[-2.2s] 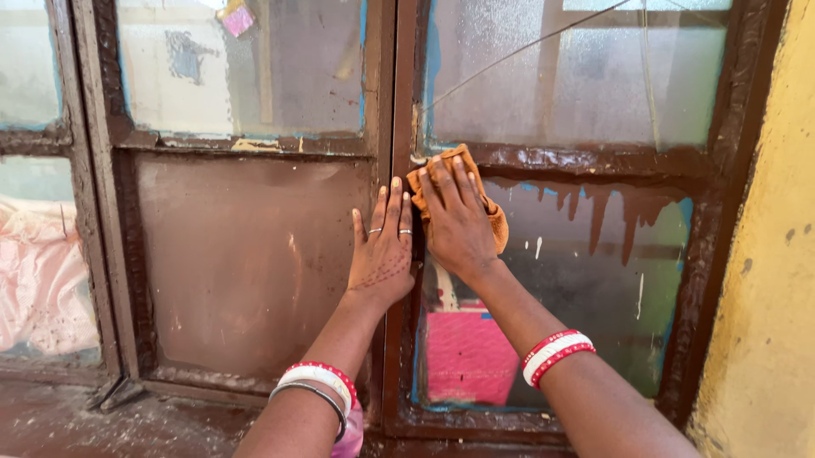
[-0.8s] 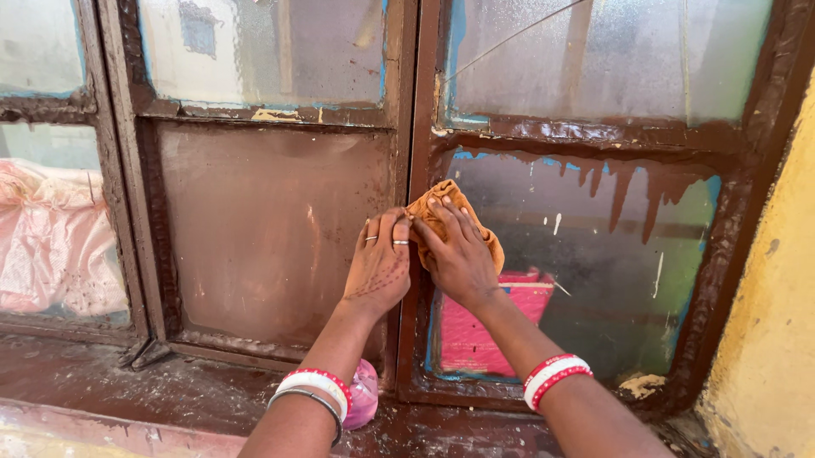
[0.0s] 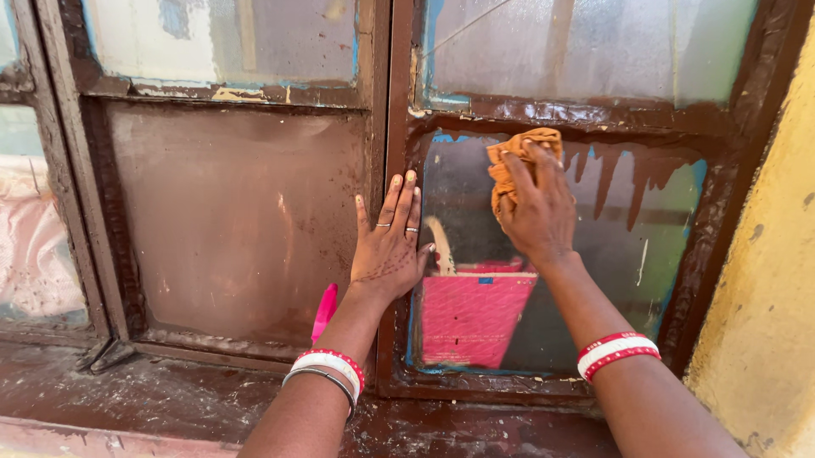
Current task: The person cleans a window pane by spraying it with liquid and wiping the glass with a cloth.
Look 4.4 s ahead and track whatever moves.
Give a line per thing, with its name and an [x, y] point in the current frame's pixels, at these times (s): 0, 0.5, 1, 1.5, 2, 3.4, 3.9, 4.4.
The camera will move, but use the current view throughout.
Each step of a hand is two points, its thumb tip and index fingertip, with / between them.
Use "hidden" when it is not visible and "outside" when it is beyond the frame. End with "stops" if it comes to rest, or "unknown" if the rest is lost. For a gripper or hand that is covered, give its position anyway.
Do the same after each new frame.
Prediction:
orange cloth: [525, 163] [518, 216] [441, 194] [432, 211] [433, 258] [471, 198] [568, 180] [624, 200]
left hand: [431, 243]/[415, 189] [425, 247]/[404, 188] [393, 231]/[393, 177] [381, 250]/[379, 205] [390, 268]/[397, 229] [468, 265]/[427, 206] [517, 261]/[490, 202] [538, 280]/[499, 203]
right hand: [511, 193]/[509, 152] [498, 231]/[501, 197] [415, 208]/[415, 173] [401, 242]/[394, 202] [399, 293]/[395, 265] [443, 221]/[442, 187] [553, 210]/[553, 168] [607, 217]/[623, 178]

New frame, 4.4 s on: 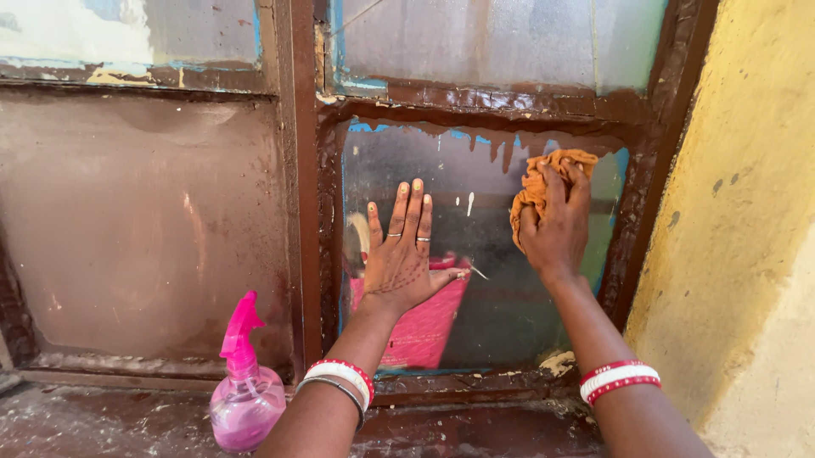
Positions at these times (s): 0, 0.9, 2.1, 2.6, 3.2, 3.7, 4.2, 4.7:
orange cloth: [548, 188] [526, 200] [515, 257] [418, 280] [366, 238] [365, 299] [378, 321] [375, 322]
left hand: [466, 276]/[423, 195] [506, 266]/[476, 190] [448, 273]/[450, 216] [358, 276]/[371, 231] [317, 300]/[305, 257] [311, 337]/[305, 289] [301, 380]/[306, 325] [315, 381]/[318, 336]
right hand: [533, 206]/[546, 165] [510, 235]/[510, 193] [487, 275]/[498, 236] [393, 300]/[391, 261] [339, 264]/[337, 229] [345, 325]/[329, 291] [354, 354]/[335, 338] [359, 356]/[331, 326]

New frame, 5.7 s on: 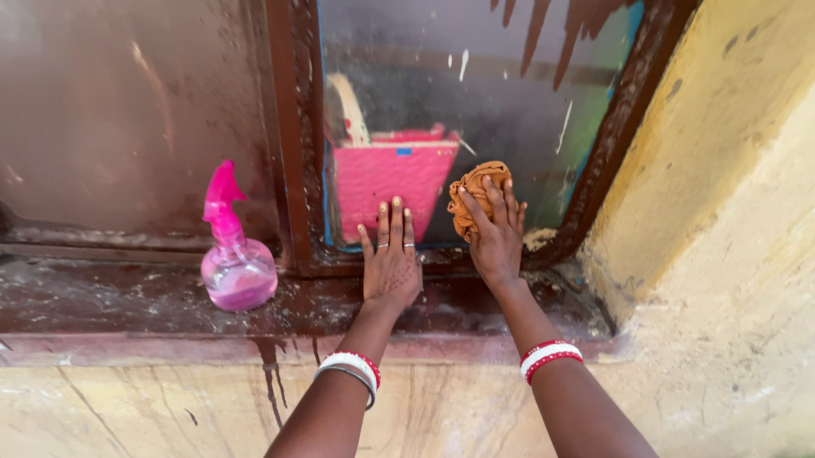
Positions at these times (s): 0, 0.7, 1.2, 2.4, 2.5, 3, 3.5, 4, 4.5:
orange cloth: [481, 196] [473, 255] [473, 258] [542, 243] [550, 240] [566, 196] [545, 231] [536, 252] [538, 248]
left hand: [420, 256]/[404, 211] [426, 273]/[413, 233] [423, 277]/[433, 240] [500, 287]/[505, 254] stops
right hand: [477, 229]/[461, 192] [481, 281]/[451, 256] [468, 281]/[446, 255] [542, 267]/[542, 238] [543, 262]/[552, 231] [558, 203]/[600, 183] [548, 226]/[576, 225] [528, 253]/[562, 245] [530, 251]/[563, 237]

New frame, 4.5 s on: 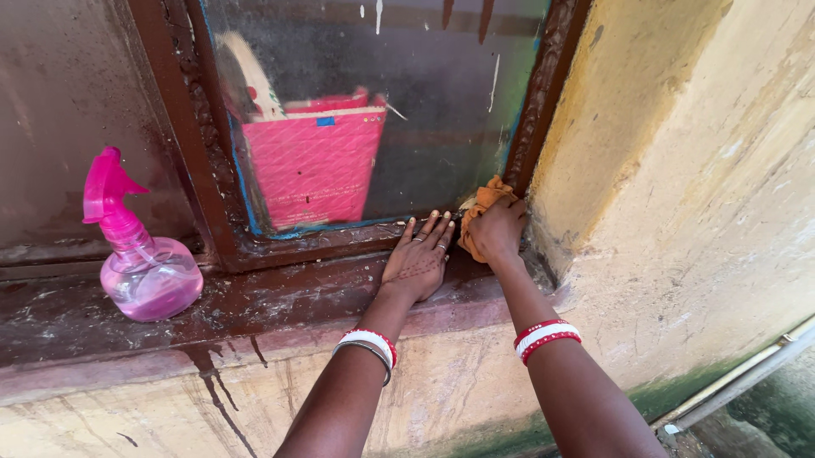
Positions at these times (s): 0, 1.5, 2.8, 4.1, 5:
orange cloth: [486, 214] [403, 246] [310, 252] [270, 254] [191, 32]
left hand: [446, 256]/[452, 222] [313, 291]/[326, 250] [259, 304]/[262, 256] [232, 302]/[178, 241] [176, 198]/[145, 127]
right hand: [479, 218]/[511, 200] [384, 276]/[388, 234] [301, 288]/[276, 249] [253, 290]/[230, 268] [213, 79]/[170, 5]

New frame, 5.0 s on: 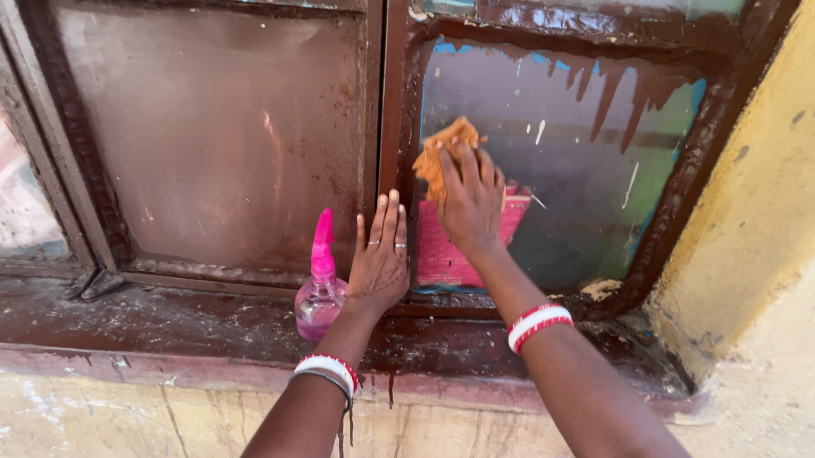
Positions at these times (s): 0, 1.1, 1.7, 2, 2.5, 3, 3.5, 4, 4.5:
orange cloth: [447, 155] [375, 248] [386, 266] [409, 253] [472, 196] [591, 148] [621, 137] [627, 136] [556, 134]
pink spray bottle: [322, 288] [331, 289] [326, 295] [329, 299] [405, 256] [467, 231] [501, 224] [490, 225] [431, 227]
left hand: [399, 251]/[397, 205] [327, 263]/[275, 223] [330, 256]/[319, 254] [330, 247]/[323, 253] [420, 184]/[423, 178] [509, 149]/[504, 155] [546, 149]/[533, 159] [537, 143]/[513, 157] [466, 145]/[443, 157]
right hand: [448, 180]/[444, 142] [367, 280]/[376, 234] [389, 284]/[390, 242] [409, 274]/[412, 230] [468, 222]/[478, 171] [575, 174]/[608, 115] [606, 159]/[643, 104] [611, 163]/[643, 112] [536, 163]/[559, 104]

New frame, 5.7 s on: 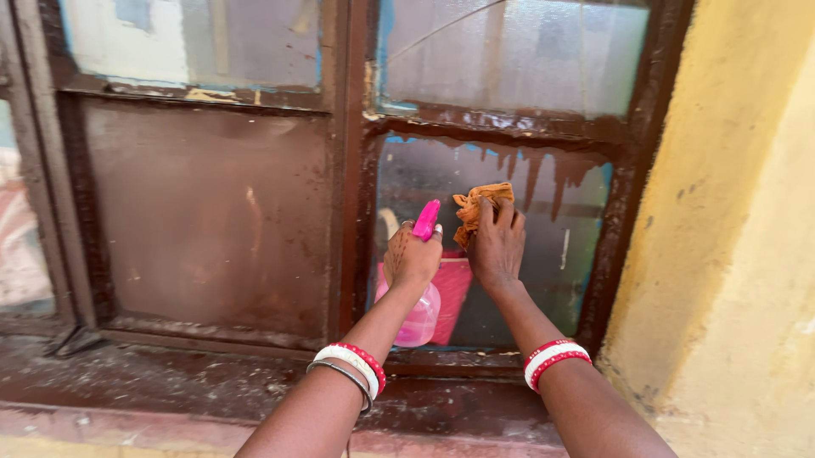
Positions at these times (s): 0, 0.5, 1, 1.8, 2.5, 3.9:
orange cloth: [481, 211] [549, 216] [584, 226] [599, 241] [540, 246] [352, 198]
pink spray bottle: [415, 286] [488, 277] [519, 276] [548, 291] [466, 319] [306, 335]
left hand: [439, 226]/[423, 231] [523, 222]/[505, 223] [555, 226]/[538, 227] [592, 245]/[575, 243] [492, 272]/[484, 275] [326, 282]/[315, 283]
right hand: [478, 234]/[482, 197] [540, 235]/[556, 206] [573, 247]/[593, 213] [565, 264]/[592, 237] [534, 266]/[549, 234] [348, 219]/[349, 179]

